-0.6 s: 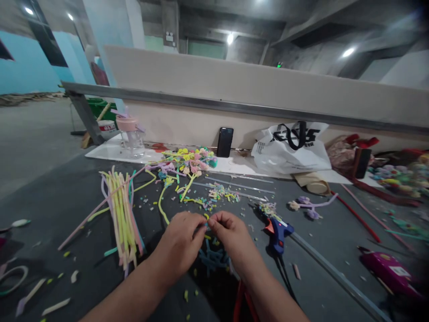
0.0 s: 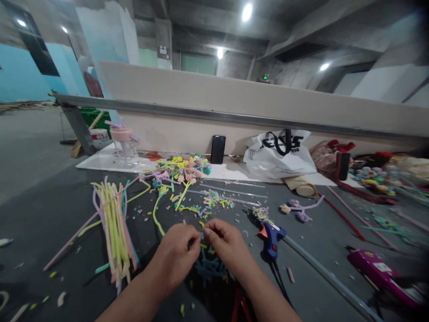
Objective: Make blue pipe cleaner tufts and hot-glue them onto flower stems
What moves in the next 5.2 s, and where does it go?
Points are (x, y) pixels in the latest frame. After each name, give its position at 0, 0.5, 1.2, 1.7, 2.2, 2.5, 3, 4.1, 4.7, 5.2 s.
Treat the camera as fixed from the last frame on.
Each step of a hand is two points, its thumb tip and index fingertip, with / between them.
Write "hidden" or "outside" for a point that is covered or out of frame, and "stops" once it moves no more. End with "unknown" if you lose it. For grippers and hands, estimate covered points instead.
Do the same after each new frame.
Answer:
long blue pipe cleaner: (202, 236) (163, 290) (184, 268) (149, 221) (134, 225) (181, 180) (199, 234) (192, 226) (191, 236) (195, 251)
left hand: (196, 237)/(199, 245) (200, 239)/(197, 249) (206, 232)/(205, 241) (200, 227)/(197, 216) (203, 232)/(200, 229) (197, 228)/(195, 231) (195, 239)/(198, 241) (193, 223)/(192, 222) (186, 233)/(186, 242) (193, 248)/(193, 260)
right hand: (205, 232)/(204, 237) (210, 235)/(203, 243) (215, 225)/(216, 231) (211, 225)/(214, 234) (205, 229)/(208, 238) (207, 226)/(205, 234) (203, 232)/(200, 231) (198, 239)/(199, 252) (197, 251)/(196, 256) (205, 244)/(200, 257)

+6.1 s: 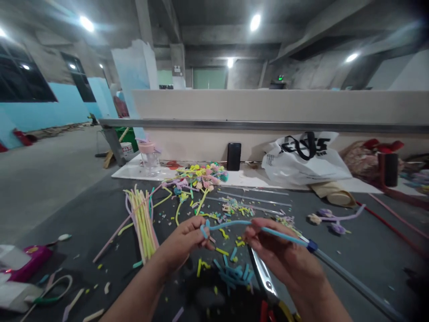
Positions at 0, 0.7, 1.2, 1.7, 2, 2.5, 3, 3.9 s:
long blue pipe cleaner: (247, 224) (227, 229) (220, 229) (218, 230) (221, 235) (215, 241) (209, 247) (211, 265)
left hand: (211, 230)/(205, 240) (220, 243)/(215, 249) (214, 248)/(216, 249) (212, 247)/(215, 251) (212, 243)/(216, 252) (209, 243)/(207, 248) (204, 226)/(203, 233) (208, 228)/(207, 236)
right hand: (280, 245)/(257, 227) (238, 241)/(225, 240) (234, 243)/(222, 241) (222, 246)/(214, 250) (226, 256)/(217, 264) (230, 259)/(223, 271) (225, 276)/(221, 295) (235, 260)/(229, 270)

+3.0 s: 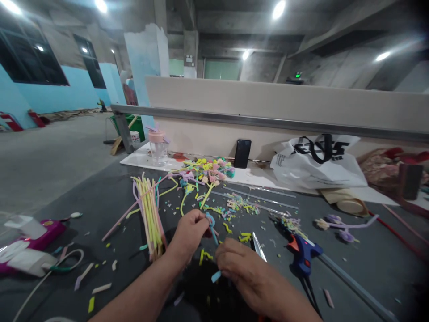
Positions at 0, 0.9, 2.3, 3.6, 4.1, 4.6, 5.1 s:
long blue pipe cleaner: (215, 240) (217, 257) (228, 254) (223, 248) (223, 238) (225, 247) (235, 257)
left hand: (210, 219)/(209, 226) (214, 221)/(213, 228) (218, 235)/(220, 239) (216, 243)/(216, 237) (227, 244)/(223, 242) (223, 246)/(223, 247) (226, 238)/(227, 231)
right hand: (231, 268)/(226, 286) (243, 254)/(236, 263) (226, 239)/(229, 230) (224, 246)/(230, 240) (222, 241)/(225, 246) (223, 244)/(226, 254) (234, 239)/(231, 244)

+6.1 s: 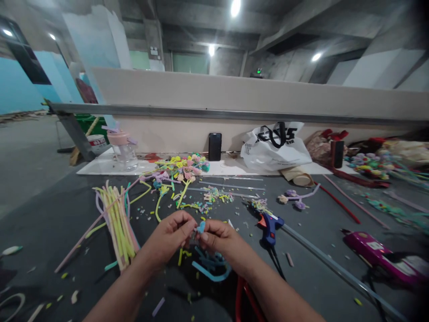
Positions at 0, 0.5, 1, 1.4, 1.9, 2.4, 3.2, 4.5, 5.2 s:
long blue pipe cleaner: (213, 270) (242, 267) outside outside outside outside outside outside outside
left hand: (196, 222)/(195, 230) (203, 250)/(212, 251) outside outside outside outside (201, 287)/(210, 289) (186, 280)/(179, 303) (186, 300)/(183, 314)
right hand: (201, 234)/(202, 242) (209, 252)/(214, 267) outside outside outside outside (208, 282)/(215, 306) (191, 277)/(198, 308) (193, 281)/(202, 305)

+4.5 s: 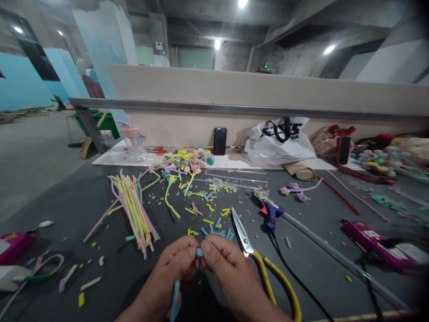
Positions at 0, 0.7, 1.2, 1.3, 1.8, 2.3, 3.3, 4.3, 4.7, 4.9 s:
long blue pipe cleaner: (178, 288) (180, 295) (184, 299) (183, 302) (180, 312) (172, 321) (170, 316) (177, 277) (201, 230) (196, 233)
left hand: (197, 247)/(191, 265) (197, 261)/(195, 272) (196, 267)/(196, 280) (197, 268)/(196, 281) (193, 277)/(190, 287) (197, 277)/(190, 291) (199, 279)/(190, 288) (207, 267)/(206, 248) (197, 233)/(201, 275) (189, 232)/(186, 275)
right hand: (203, 242)/(208, 267) (203, 247)/(210, 266) (203, 257)/(214, 280) (202, 259)/(215, 282) (195, 271)/(207, 290) (204, 268)/(208, 291) (206, 283)/(208, 298) (223, 284)/(215, 307) (223, 307)/outside (221, 309)/outside

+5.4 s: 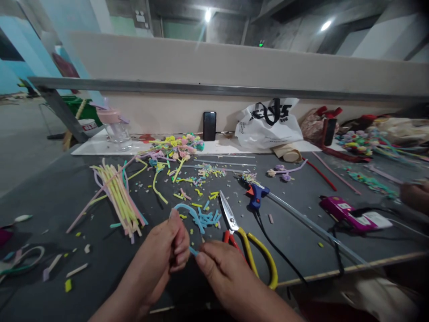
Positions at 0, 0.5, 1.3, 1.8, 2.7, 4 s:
long blue pipe cleaner: (180, 209) (178, 215) (176, 211) (170, 213) (168, 220) (175, 216)
left hand: (180, 212)/(178, 244) (177, 214)/(173, 248) (172, 217)/(169, 255) (168, 219)/(166, 255) (166, 227)/(165, 264) (175, 220)/(175, 253)
right hand: (197, 254)/(199, 270) (189, 272)/(193, 298) (201, 263)/(199, 296) (199, 257)/(195, 294) (184, 278)/(192, 291) (192, 265)/(203, 279)

